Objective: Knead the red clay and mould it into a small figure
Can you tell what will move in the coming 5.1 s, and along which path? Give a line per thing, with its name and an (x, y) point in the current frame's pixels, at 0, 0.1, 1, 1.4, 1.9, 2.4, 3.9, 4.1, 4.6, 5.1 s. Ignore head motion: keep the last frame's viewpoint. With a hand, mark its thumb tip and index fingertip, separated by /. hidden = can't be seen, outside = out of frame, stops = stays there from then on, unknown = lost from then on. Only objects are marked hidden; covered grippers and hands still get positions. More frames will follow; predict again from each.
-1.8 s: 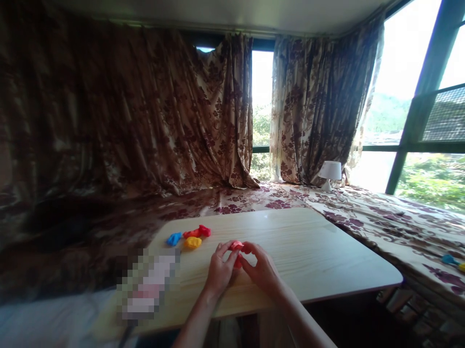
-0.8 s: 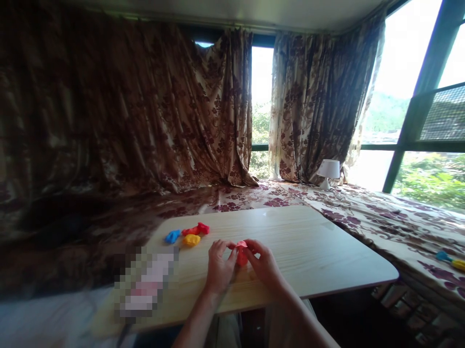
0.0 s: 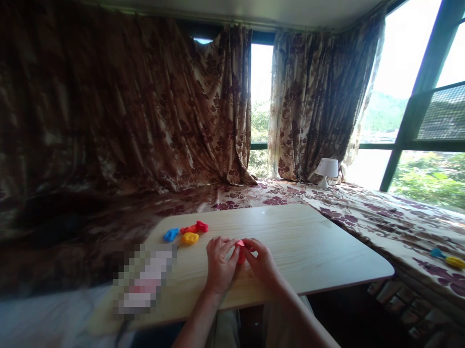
left hand: (236, 248)/(240, 242) (236, 247)/(239, 242) (245, 256)/(245, 248) (245, 259)/(246, 251) (240, 251)/(240, 244) (238, 250)/(242, 249) (243, 257)/(244, 248) (243, 257)/(243, 250) (242, 254)/(241, 249) (242, 253)/(241, 253)
right hand: (242, 248)/(237, 246) (242, 247)/(237, 246) (245, 245)/(242, 242) (243, 246)/(242, 241) (247, 245)/(244, 237) (245, 248)/(241, 250) (245, 247)/(242, 250) (246, 248)/(241, 248) (246, 246)/(241, 246) (252, 252)/(240, 250)

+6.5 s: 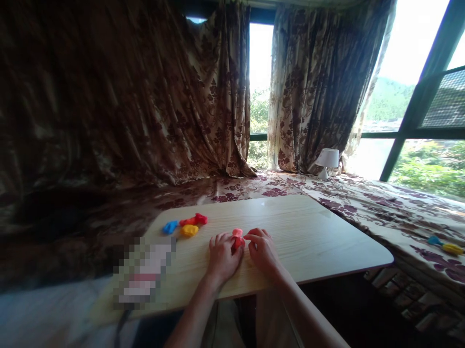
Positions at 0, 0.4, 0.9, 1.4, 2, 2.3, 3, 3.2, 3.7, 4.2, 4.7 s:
right hand: (252, 243)/(240, 240) (252, 243)/(238, 241) (251, 243)/(239, 240) (250, 244)/(238, 243) (252, 238)/(242, 232) (244, 240)/(239, 227) (245, 239)/(239, 229) (246, 239)/(240, 228) (245, 237)/(240, 233) stops

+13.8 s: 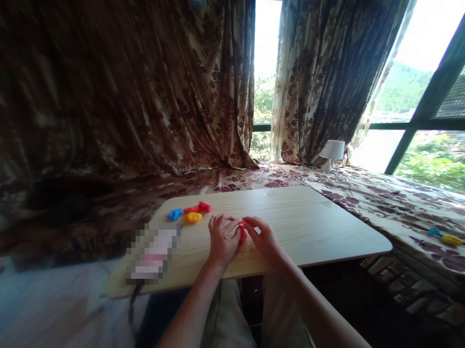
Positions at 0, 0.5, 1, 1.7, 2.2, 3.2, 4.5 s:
left hand: (239, 227)/(243, 221) (235, 228)/(238, 222) (245, 235)/(243, 226) stops
right hand: (246, 225)/(241, 221) (248, 223)/(241, 219) (250, 222)/(243, 216) (249, 224)/(244, 216) (250, 224)/(244, 216) (249, 225)/(245, 223) (256, 231)/(245, 232)

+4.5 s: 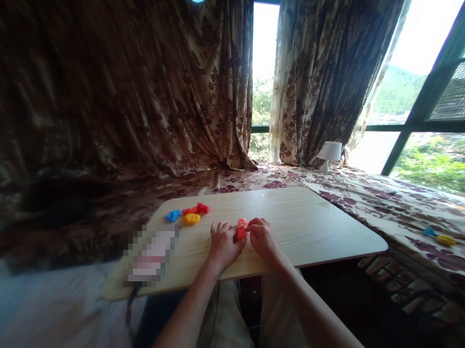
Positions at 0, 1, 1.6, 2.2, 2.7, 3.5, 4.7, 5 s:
right hand: (254, 231)/(243, 233) (253, 229)/(240, 226) stops

